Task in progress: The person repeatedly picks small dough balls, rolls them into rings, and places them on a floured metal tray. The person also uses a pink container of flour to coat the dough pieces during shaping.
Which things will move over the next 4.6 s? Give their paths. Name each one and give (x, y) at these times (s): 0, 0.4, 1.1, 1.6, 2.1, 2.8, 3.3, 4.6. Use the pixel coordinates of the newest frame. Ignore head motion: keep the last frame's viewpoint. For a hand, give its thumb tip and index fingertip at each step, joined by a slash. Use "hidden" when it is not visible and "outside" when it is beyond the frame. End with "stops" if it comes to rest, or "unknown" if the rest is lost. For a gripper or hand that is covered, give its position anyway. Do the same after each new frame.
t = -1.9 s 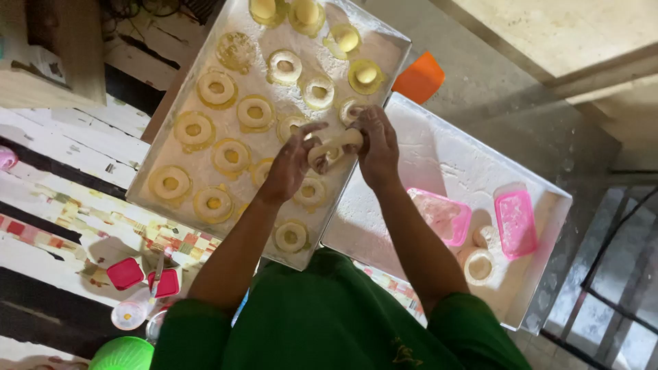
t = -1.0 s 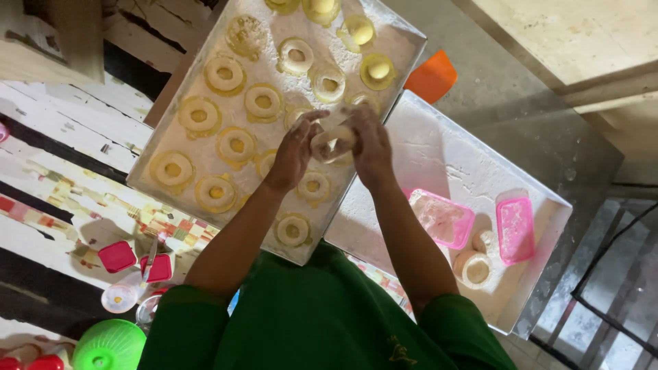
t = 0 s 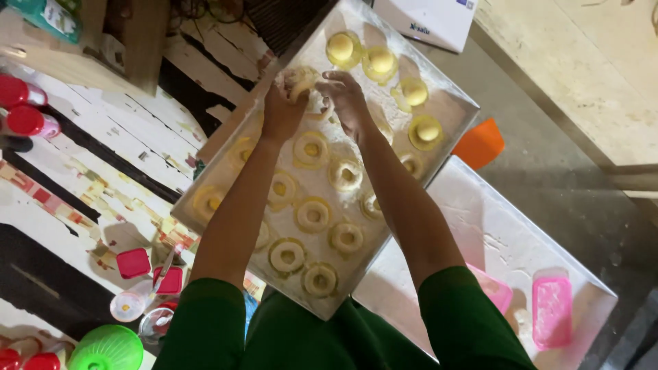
pale dough ring: (301, 87) (308, 74) (307, 86) (305, 82) (305, 82) (317, 71) (320, 65) (316, 75)
left hand: (306, 93)/(297, 75) (296, 80)/(295, 67) (294, 101)/(301, 93) (282, 78)/(286, 56) (301, 113)/(296, 107) (312, 95)/(313, 79) (316, 81)/(313, 72) (279, 137)/(273, 121)
right hand: (319, 82)/(326, 74) (310, 79)/(315, 63) (331, 98)/(318, 84) (334, 95)/(322, 79) (325, 102)/(319, 72) (334, 76)/(331, 70) (328, 83)/(323, 64) (361, 59)/(363, 48)

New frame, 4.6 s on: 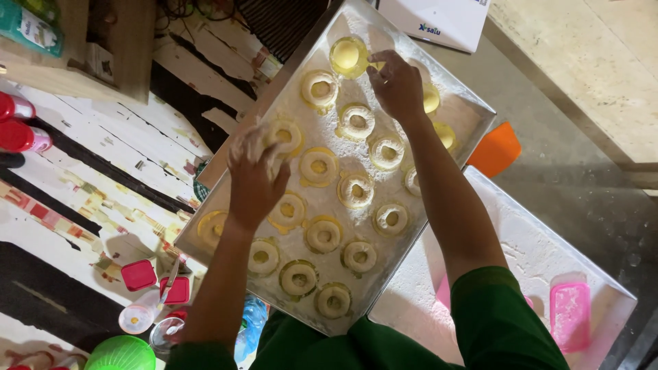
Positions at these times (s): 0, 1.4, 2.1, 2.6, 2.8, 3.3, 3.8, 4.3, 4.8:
pale yellow dough piece: (347, 54) (382, 229) (480, 306) (461, 281) (475, 292) (469, 301) outside outside (474, 359)
round cream dough mould: hidden (512, 361) (512, 361) (512, 361) (512, 361) (512, 361) (512, 361) (502, 362) (457, 337)
left hand: (288, 164)/(280, 147) (333, 228)/(332, 221) (461, 363)/(457, 350) outside outside (468, 368)/(473, 350) outside/(530, 361) outside outside/(490, 362)
right hand: (370, 71)/(372, 60) (371, 231)/(379, 218) (482, 327)/(500, 305) (459, 307)/(469, 296) (474, 302)/(487, 290) (462, 318)/(480, 295) outside outside (525, 347)/(550, 349)

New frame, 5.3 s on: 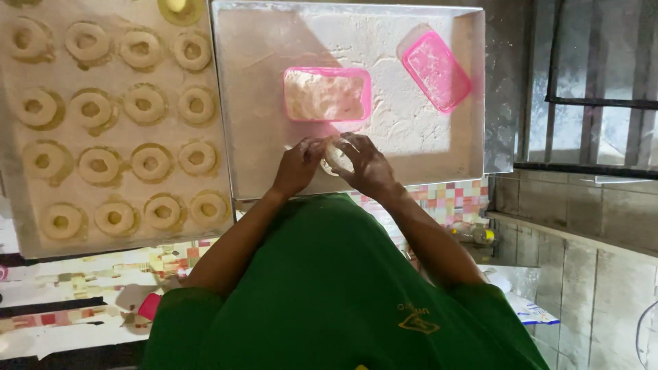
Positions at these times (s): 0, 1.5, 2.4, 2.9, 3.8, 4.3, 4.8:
pale yellow dough piece: hidden (338, 153) (341, 147) (345, 141) (341, 148) stops
small round floury dough press: (339, 155) (371, 140) hidden hidden hidden hidden (340, 150)
left hand: (325, 149)/(322, 142) (317, 149)/(317, 140) (332, 139)/(325, 155) (336, 144)/(327, 157) (334, 145)/(323, 158) stops
right hand: (335, 171)/(336, 143) (362, 154)/(375, 129) (351, 155)/(354, 144) (365, 152)/(360, 141) (353, 151)/(357, 141) (350, 149)/(356, 138) (332, 163)/(338, 134)

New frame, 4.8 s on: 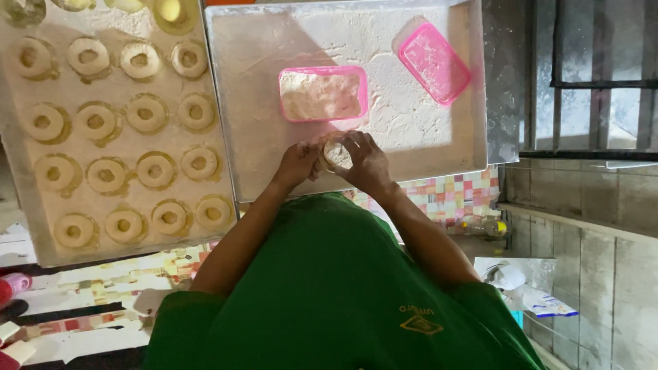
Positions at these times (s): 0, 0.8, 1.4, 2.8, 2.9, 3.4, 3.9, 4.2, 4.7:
pale yellow dough piece: (338, 152) (336, 153) (359, 150) (320, 141) (318, 140) (325, 141) (325, 155) (326, 154) (338, 155)
round cream dough mould: (335, 154) (337, 152) (355, 152) (399, 120) stops
small round floury dough press: (338, 154) (361, 140) (413, 113) hidden hidden hidden hidden hidden hidden
left hand: (317, 147)/(320, 159) (320, 148)/(315, 153) (362, 178)/(349, 121) (290, 138)/(299, 129) (289, 137)/(298, 129) (290, 137)/(293, 132) (314, 168)/(313, 136) (323, 164)/(320, 130) (324, 148)/(330, 117)
right hand: (332, 168)/(336, 139) (356, 152)/(370, 132) (371, 143)/(365, 142) (342, 152)/(332, 137) (338, 153)/(329, 139) (322, 168)/(319, 132) (338, 153)/(343, 127) (327, 161)/(346, 128) (345, 152)/(362, 114)

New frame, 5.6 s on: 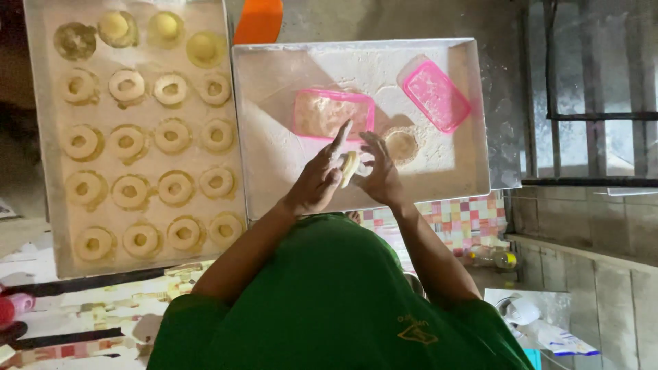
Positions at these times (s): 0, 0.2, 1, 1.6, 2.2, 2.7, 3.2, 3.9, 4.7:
pale yellow dough piece: (350, 166) (355, 161) (357, 162) (352, 164) (336, 163) (342, 163) (344, 165) (351, 164) (364, 167)
left hand: (337, 173)/(346, 128) (339, 176)/(352, 129) (340, 170)/(353, 125) (334, 171)/(351, 121) (324, 160)/(331, 117) (318, 125)/(353, 127) (329, 138)/(349, 121) (330, 141)/(353, 130) (331, 145)/(359, 129)
right hand: (345, 173)/(360, 132) (361, 142)/(390, 110) (352, 158)/(374, 111) (348, 174)/(368, 119) (345, 177)/(347, 138) (360, 168)/(355, 133) (364, 149)/(350, 137) (375, 140)/(362, 134) (382, 151)/(382, 140)

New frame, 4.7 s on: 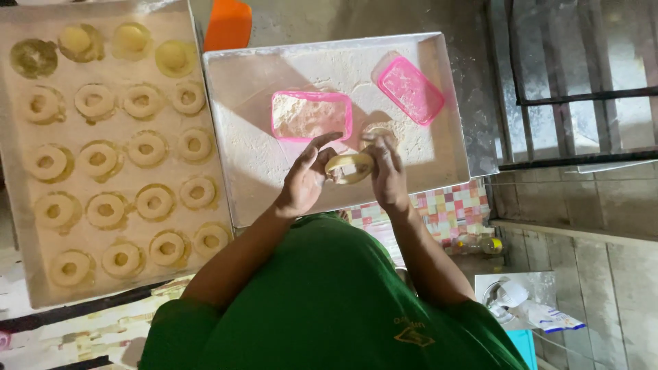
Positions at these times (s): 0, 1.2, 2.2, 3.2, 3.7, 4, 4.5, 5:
pale yellow dough piece: (349, 168) (303, 125) (316, 136) (328, 133) (325, 136) (329, 138) (332, 132) (317, 140)
pink container of flour: (311, 116) (320, 122) (324, 141) stops
left hand: (314, 148)/(340, 130) (289, 138)/(279, 137) (302, 112)/(294, 102) (299, 107)/(323, 105) (294, 99)/(319, 89) (298, 108)/(324, 94) (300, 116)/(322, 106) (291, 113)/(311, 97)
right hand: (365, 150)/(364, 139) (306, 144)/(327, 124) (310, 133)/(321, 119) (347, 118)/(352, 93) (336, 131)/(346, 108) (343, 116)/(356, 111) (346, 112)/(360, 92) (343, 106)/(325, 115)

